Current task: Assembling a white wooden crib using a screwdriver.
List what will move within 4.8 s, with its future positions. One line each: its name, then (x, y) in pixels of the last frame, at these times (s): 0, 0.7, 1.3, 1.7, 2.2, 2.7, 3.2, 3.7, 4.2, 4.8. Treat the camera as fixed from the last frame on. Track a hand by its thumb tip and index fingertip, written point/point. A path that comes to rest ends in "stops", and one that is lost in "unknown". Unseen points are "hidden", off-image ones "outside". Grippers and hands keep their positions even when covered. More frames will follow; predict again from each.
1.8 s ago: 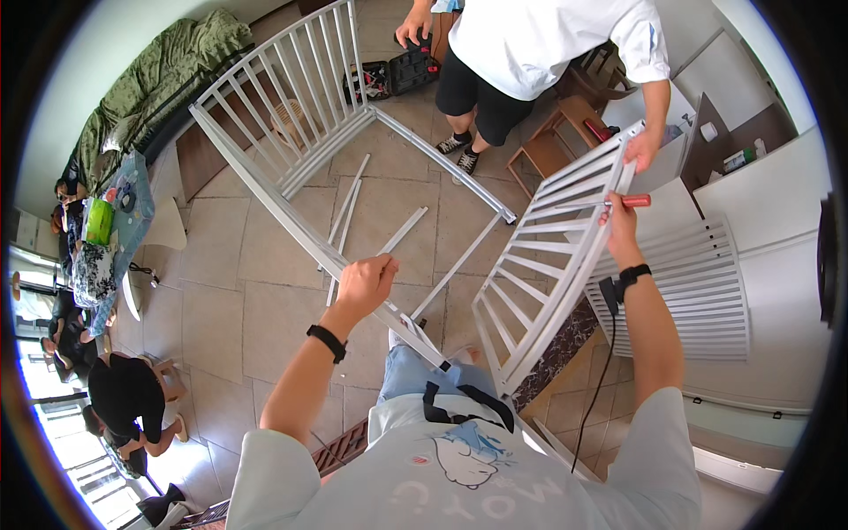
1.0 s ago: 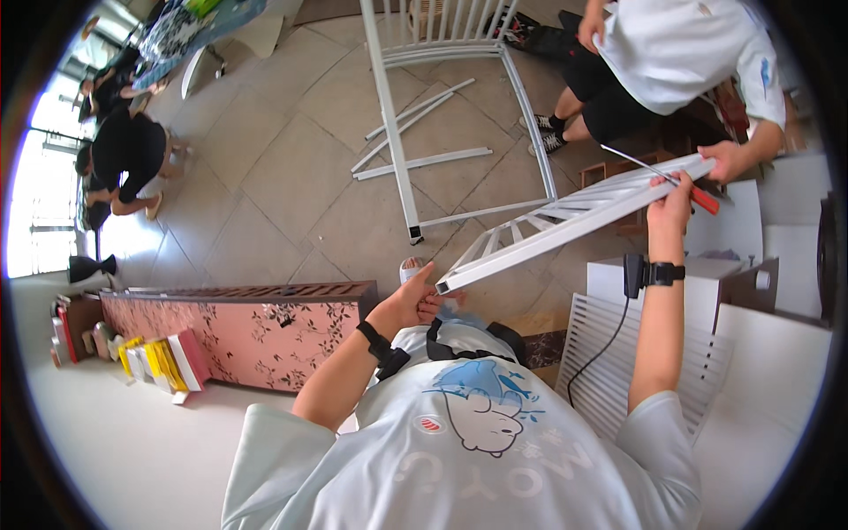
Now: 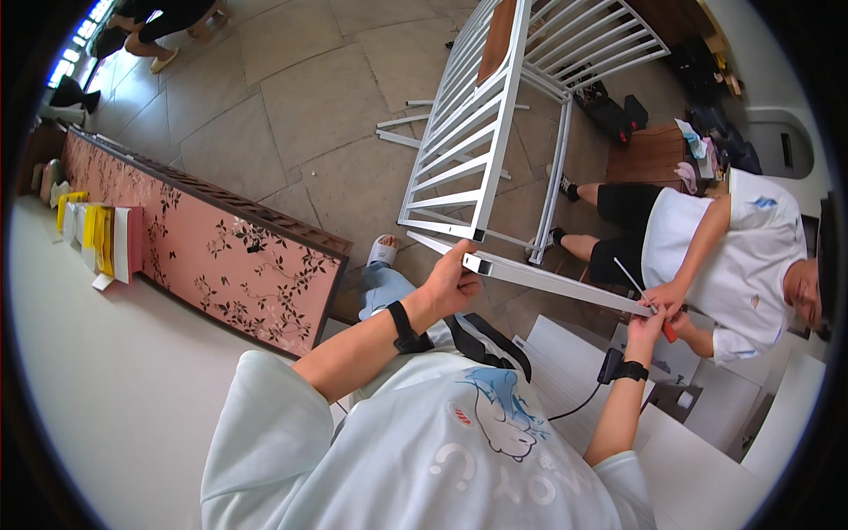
white slatted crib end panel: (556, 281) (550, 258) (555, 253) (556, 256) (548, 263) (541, 262) (547, 260) (538, 252) (526, 247) (513, 246)
red-handled screwdriver: (657, 318) (656, 295) (660, 295) (654, 291) (646, 312) (613, 372) (583, 372) (569, 325) (591, 283) (585, 271)
left hand: (473, 248)/(466, 259) (496, 225)/(489, 249) (498, 219)/(491, 243) (486, 219)/(484, 245) (475, 240)/(474, 260) (449, 231)/(468, 249) (441, 268)/(430, 258) (448, 240)/(442, 197) (447, 239)/(441, 222) (424, 237)/(436, 219)
right hand: (663, 302)/(656, 301) (655, 281)/(649, 282) (658, 277)/(653, 280) (651, 275)/(645, 277) (651, 302)/(639, 293) (624, 368)/(614, 358) (589, 363)/(576, 366) (586, 315)/(573, 311) (611, 273)/(595, 269) (580, 258)/(578, 260)

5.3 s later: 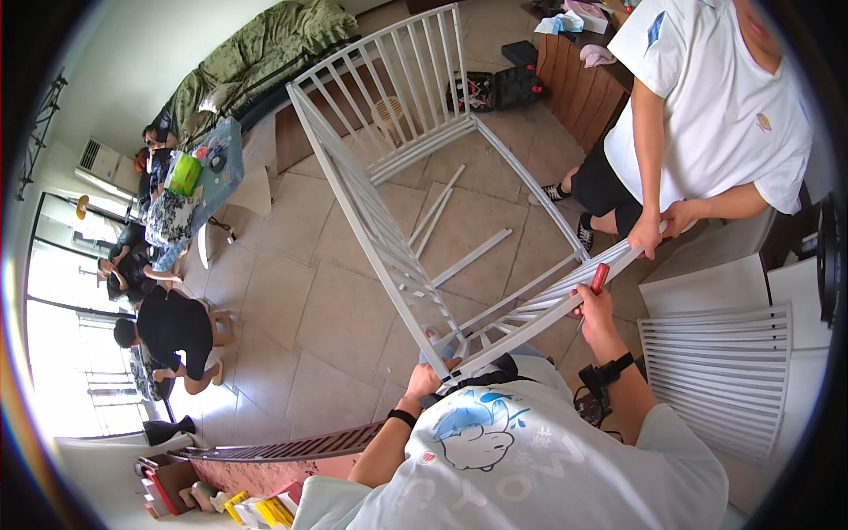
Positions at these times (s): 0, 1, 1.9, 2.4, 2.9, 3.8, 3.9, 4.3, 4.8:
white slatted crib end panel: (527, 318) (523, 297) (528, 287) stops
red-handled screwdriver: (595, 285) (593, 273) (255, 246) (210, 193) (208, 170) hidden hidden hidden (301, 132)
beige plastic stool: (388, 115) (388, 115) (388, 115) (388, 115) (388, 115) (387, 112) (376, 98) (315, 94) (279, 186)
left hand: (446, 373)/(459, 360) (445, 358)/(443, 340) (251, 287)/(259, 284) (216, 199)/(218, 201) (210, 171)/(211, 176) (275, 134)/(272, 137) (288, 131)/(286, 134) (342, 104)/(343, 108) (322, 115)/(323, 116)
right hand: (580, 284)/(579, 286) (579, 263)/(579, 263) (245, 259)/(253, 261) (199, 195)/(210, 197) (333, 107)/(332, 118) (385, 117)/(384, 122) (372, 107)/(371, 110) (306, 100)/(313, 105) (256, 191)/(269, 221)

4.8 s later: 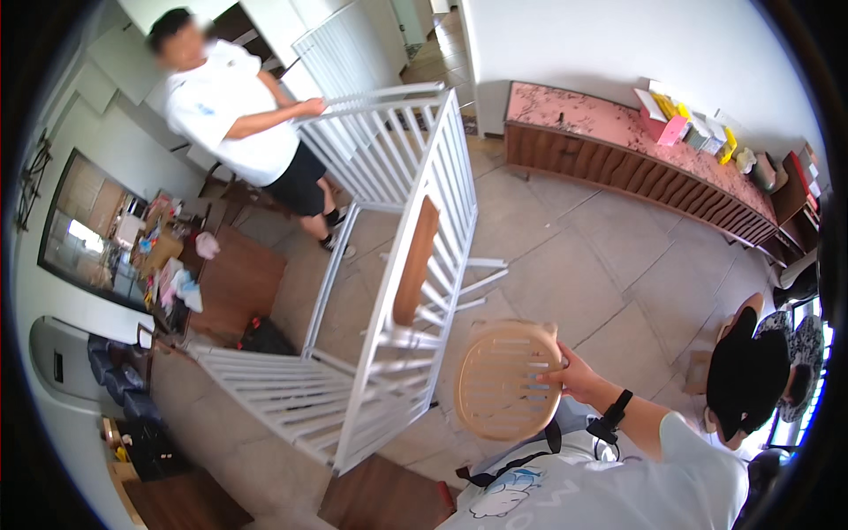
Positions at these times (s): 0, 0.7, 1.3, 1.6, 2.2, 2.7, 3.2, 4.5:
red-handled screwdriver: (445, 494) (491, 345) (534, 267) (549, 240) (488, 162) (434, 105) (459, 109) (464, 174)
beige plastic stool: (509, 380) (544, 96) (440, 81) (406, 100) (392, 125) (413, 140) (432, 147) hidden
left hand: (406, 484)/(408, 486) (509, 361)/(515, 367) (565, 274)/(564, 278) (564, 264)/(564, 270) (495, 142)/(498, 149) (434, 96)/(443, 98) (444, 110)/(443, 104) (457, 171)/(458, 170)
right hand: (539, 385)/(549, 346) (574, 87)/(567, 93) (452, 67)/(451, 68) (406, 88)/(399, 83) (389, 116)/(391, 129) (407, 141)/(388, 160) (427, 143)/(423, 167) (464, 185)/(465, 185)

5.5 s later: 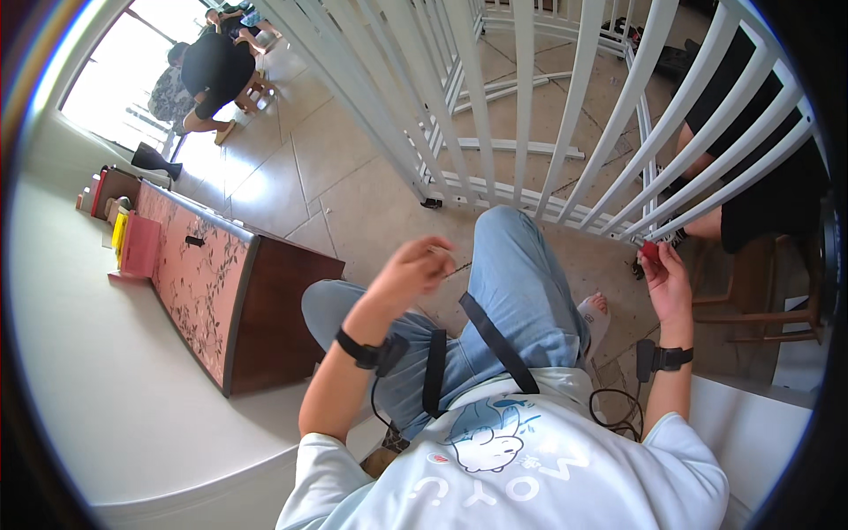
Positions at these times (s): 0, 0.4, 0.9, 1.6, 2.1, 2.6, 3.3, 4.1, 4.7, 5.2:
red-handled screwdriver: (648, 252) (647, 244) (643, 234) (451, 200) (451, 196) (455, 200) (448, 169) stops
small metal screws: hidden (364, 228) hidden hidden (431, 207) (428, 202) hidden hidden hidden hidden
left hand: (443, 256)/(452, 253) (365, 207)/(372, 205) (365, 200)/(373, 199) (451, 205)/(460, 211) (435, 206)/(441, 209) (431, 199)/(436, 203) (441, 188)/(448, 187) (439, 186)/(444, 184) (433, 187)/(434, 186) (433, 188)/(431, 184)
right hand: (662, 245)/(656, 243) (670, 241)/(660, 236) (660, 235)/(662, 228) (440, 205)/(442, 202) (439, 202)/(444, 200) (441, 201)/(446, 202) (429, 165)/(438, 157) stops

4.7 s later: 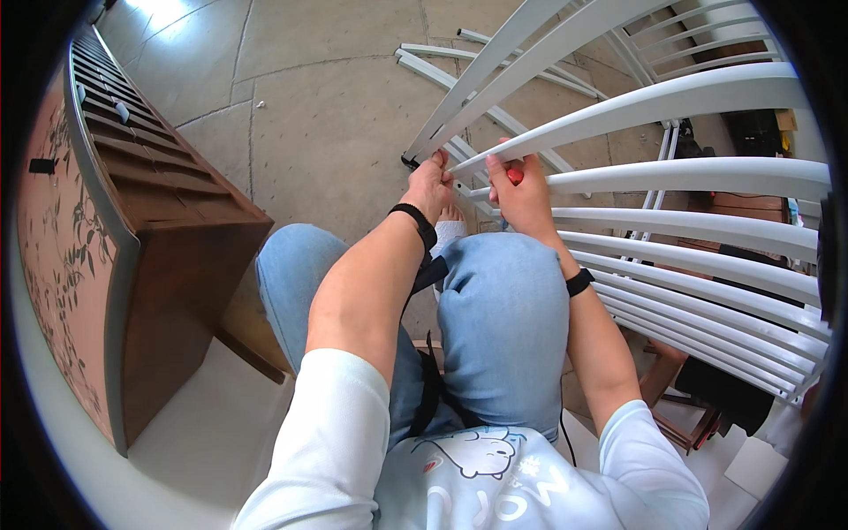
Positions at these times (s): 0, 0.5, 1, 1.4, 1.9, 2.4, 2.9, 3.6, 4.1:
white slatted crib end panel: (636, 185) (632, 185) (634, 186) (634, 193) (636, 191) (631, 180) (609, 185) (591, 204) (594, 199)
red-handled screwdriver: (514, 175) (516, 178) (519, 179) (480, 199) (472, 190) (465, 183) (451, 168) (446, 176) (443, 172)
small metal screws: hidden hidden hidden hidden hidden hidden (385, 217) (393, 209) (418, 188)
left hand: (439, 150)/(440, 148) (440, 152)/(438, 144) (434, 155)/(435, 151) (422, 159)/(431, 159) (370, 112)/(376, 124) (394, 148)/(403, 151) (389, 227)/(386, 219) (404, 211)/(397, 206) (414, 136)/(421, 135)
right hand: (492, 158)/(503, 146) (492, 161)/(505, 148) (497, 156)/(507, 144) (454, 196)/(462, 184) (423, 163)/(433, 161) (430, 162)/(439, 167) (432, 150)/(442, 158) (430, 159)/(437, 163) (428, 151)/(435, 152)

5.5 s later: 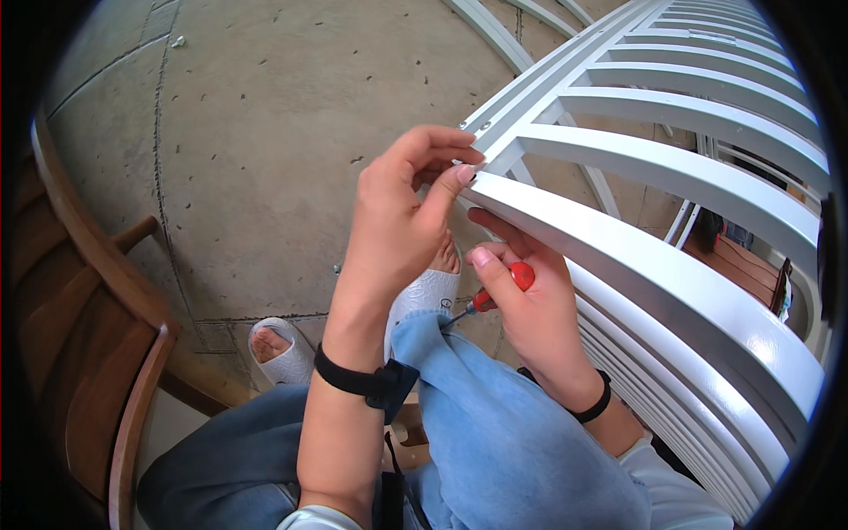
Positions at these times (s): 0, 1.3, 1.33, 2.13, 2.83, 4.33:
white slatted crib end panel: (649, 325) (651, 329) (653, 328) (664, 341) stops
red-handled screwdriver: (500, 290) (501, 265) (500, 262) (492, 241) stops
left hand: (468, 167)/(467, 147) (470, 167)/(459, 162) (469, 166)/(458, 160) (465, 159)/(468, 151) (462, 148)/(475, 155) (453, 148)/(450, 124)
right hand: (479, 257)/(488, 209) (485, 238)/(488, 210) (489, 234)/(491, 210) (484, 226)/(482, 205) stops

